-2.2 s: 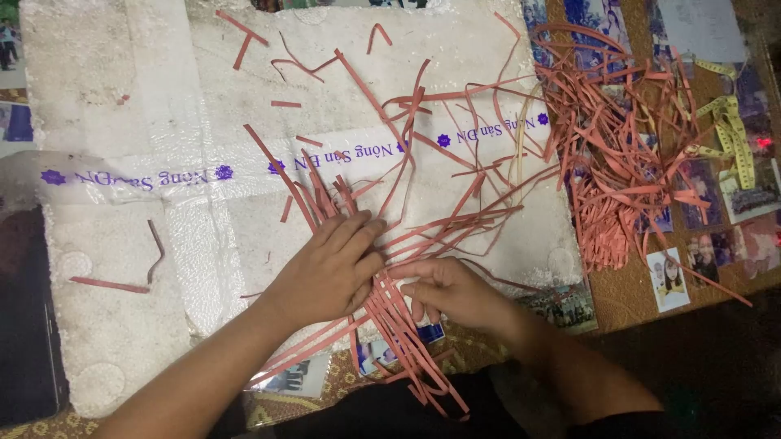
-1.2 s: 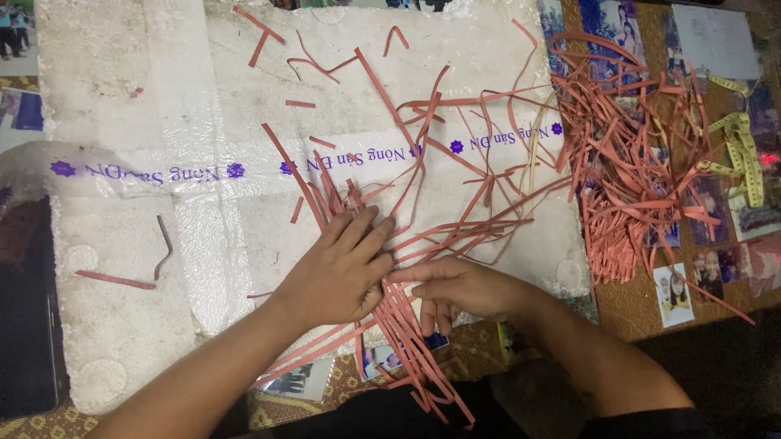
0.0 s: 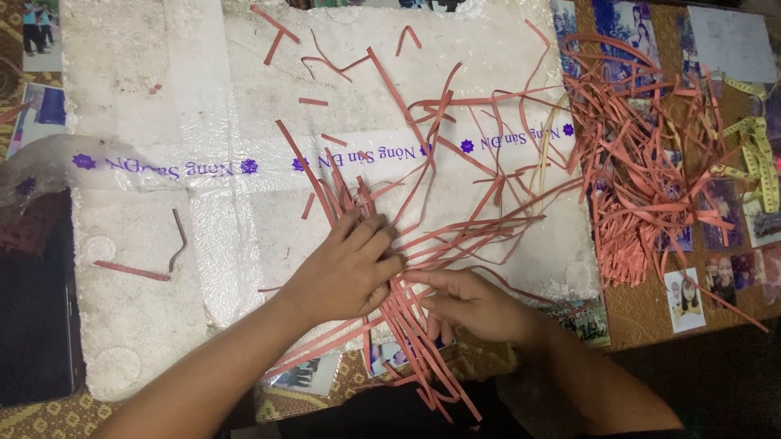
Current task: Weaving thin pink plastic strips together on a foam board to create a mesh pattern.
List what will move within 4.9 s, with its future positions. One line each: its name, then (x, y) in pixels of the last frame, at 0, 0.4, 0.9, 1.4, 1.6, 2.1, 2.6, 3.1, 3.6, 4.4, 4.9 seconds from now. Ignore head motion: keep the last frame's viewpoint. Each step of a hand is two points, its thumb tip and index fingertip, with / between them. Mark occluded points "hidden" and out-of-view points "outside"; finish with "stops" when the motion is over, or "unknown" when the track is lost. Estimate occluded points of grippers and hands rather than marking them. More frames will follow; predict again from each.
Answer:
left hand: (381, 275)/(393, 263) (378, 277)/(391, 262) (379, 278)/(390, 263) (384, 277)/(390, 262) (385, 277)/(390, 262) (375, 249)/(388, 239) (353, 334)/(344, 289) (363, 325)/(357, 302) (375, 322)/(377, 292) (382, 324)/(376, 278) (381, 323)/(358, 275)
right hand: (426, 300)/(403, 273) (424, 296)/(400, 274) (425, 297)/(400, 275) (423, 298)/(399, 275) (421, 312)/(403, 279) (406, 274)/(397, 257) (408, 273)/(397, 255) (402, 278)/(396, 263) (405, 276)/(396, 261) (402, 279)/(398, 261) (399, 286)/(395, 268)

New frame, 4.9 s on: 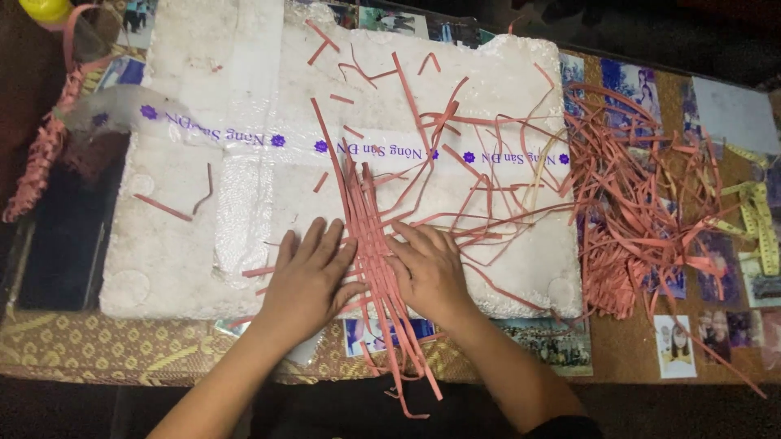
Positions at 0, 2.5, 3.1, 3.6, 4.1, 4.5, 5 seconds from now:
long pink plastic strip: hidden hidden hidden (656, 146) outside outside (479, 277)
long pink plastic strip: (475, 121) hidden (665, 162) hidden hidden hidden hidden
left hand: (366, 288)/(354, 244) (391, 272)/(392, 226) (388, 278)/(392, 230) (392, 280)/(392, 233) (392, 282)/(394, 233) (395, 283)/(394, 233) (390, 281)/(413, 261)

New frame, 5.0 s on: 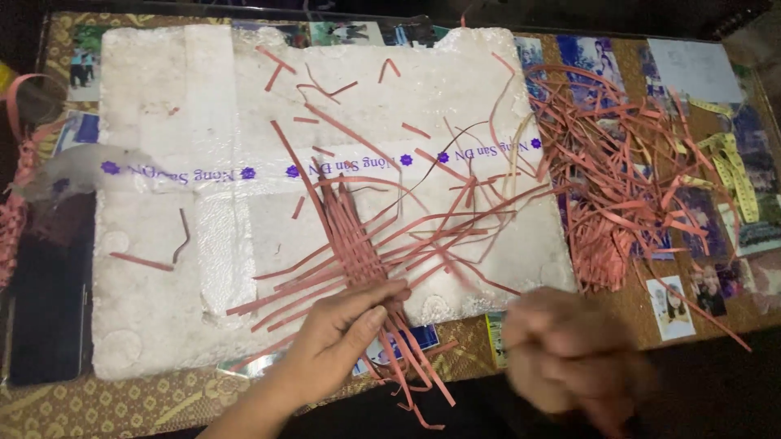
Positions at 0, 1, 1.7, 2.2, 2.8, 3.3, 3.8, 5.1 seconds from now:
long pink plastic strip: (470, 287) (316, 286) (396, 311) (503, 284) (456, 292) (396, 281) (398, 277) (441, 280)
left hand: (380, 310)/(401, 282) (302, 276)/(301, 265) (400, 320)/(402, 324) (368, 283)/(380, 271) (380, 319)/(376, 289) (367, 317)/(374, 292) (365, 311)/(376, 291) (386, 298)/(385, 278)
right hand: (587, 345)/(600, 350) outside/(415, 431) (424, 350)/(419, 304) (509, 306)/(503, 294) (456, 304)/(451, 298) (403, 287)/(391, 283) (399, 281)/(395, 274) (449, 277)/(443, 281)

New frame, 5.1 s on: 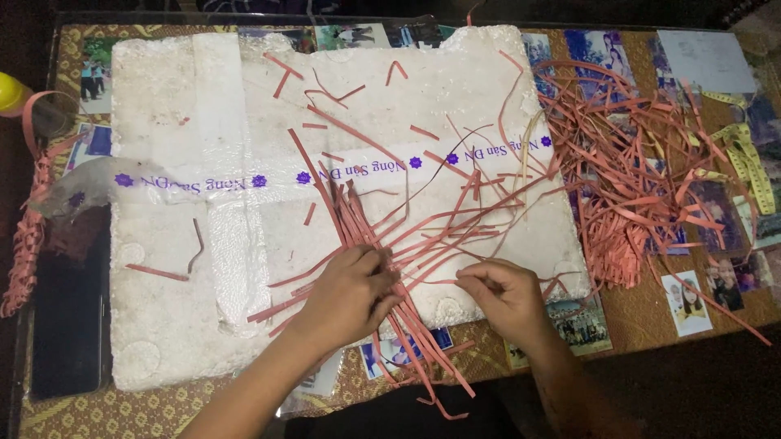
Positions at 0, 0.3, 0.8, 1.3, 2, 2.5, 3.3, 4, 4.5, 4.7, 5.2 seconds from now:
long pink plastic strip: (451, 282) (436, 298) (423, 302) (443, 299) (445, 297) (441, 299) (431, 287) (431, 282) (428, 276) stops
left hand: (397, 301)/(396, 281) (400, 301)/(397, 279) (400, 296)/(398, 279) (400, 293)/(403, 278) (399, 291)/(405, 281) (398, 293)/(404, 283) (405, 296)/(400, 283) (377, 326)/(387, 286) (384, 328)/(395, 277) (389, 299)/(400, 269) (401, 267)/(401, 261)
right hand: (460, 279)/(454, 283) (449, 311)/(439, 294) (429, 321)/(426, 301) (455, 314)/(443, 294) (453, 314)/(444, 301) (451, 312)/(440, 299) (442, 295)/(435, 286) (443, 302)/(434, 285) (441, 290)/(431, 278) (436, 283)/(429, 274) (436, 282)/(434, 283)

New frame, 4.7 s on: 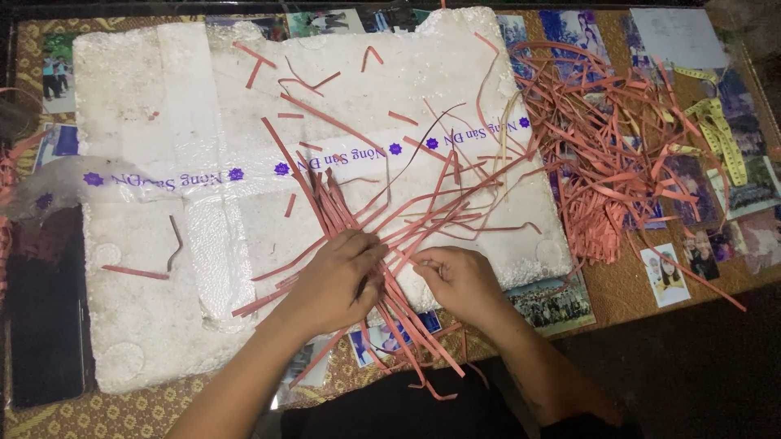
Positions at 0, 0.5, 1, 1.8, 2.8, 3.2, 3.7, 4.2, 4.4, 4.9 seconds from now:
left hand: (374, 287)/(384, 257) (385, 255)/(385, 250) (384, 257)/(381, 252) (381, 267)/(379, 257) (361, 330)/(360, 277) (354, 315)/(356, 290) (347, 321)/(349, 289) (333, 315)/(353, 292) (330, 320)/(349, 293) (320, 307)/(346, 288)
right hand: (420, 269)/(412, 260) (420, 268)/(418, 269) (418, 267)/(417, 270) (411, 261)/(405, 257) (404, 260)/(398, 244) (408, 261)/(401, 247) stops

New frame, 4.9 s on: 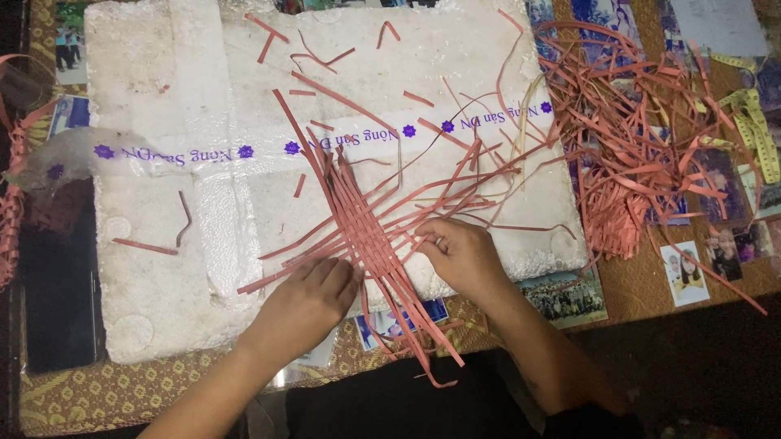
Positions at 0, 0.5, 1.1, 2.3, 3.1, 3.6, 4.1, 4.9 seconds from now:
left hand: (332, 288)/(358, 270) (377, 283)/(379, 273) (405, 256)/(400, 236) stops

